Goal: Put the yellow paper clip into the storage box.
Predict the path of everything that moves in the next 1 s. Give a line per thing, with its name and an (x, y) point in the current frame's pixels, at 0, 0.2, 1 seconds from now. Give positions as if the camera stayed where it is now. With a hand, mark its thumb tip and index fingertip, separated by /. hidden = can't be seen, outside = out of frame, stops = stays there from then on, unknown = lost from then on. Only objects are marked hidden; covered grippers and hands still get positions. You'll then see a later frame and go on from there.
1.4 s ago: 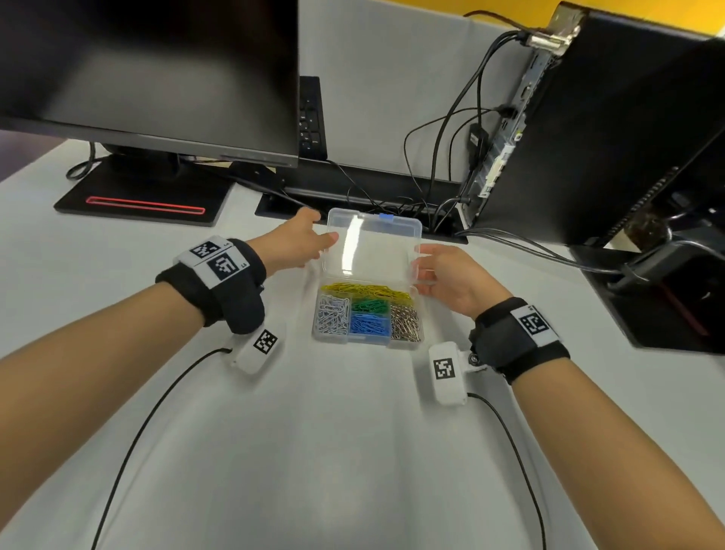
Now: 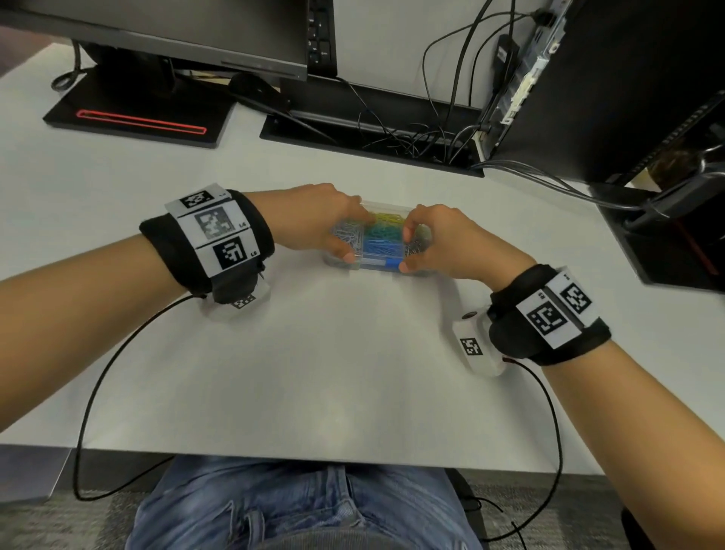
right hand: (400, 262)/(407, 241) (398, 264)/(406, 239) (374, 261)/(395, 230)

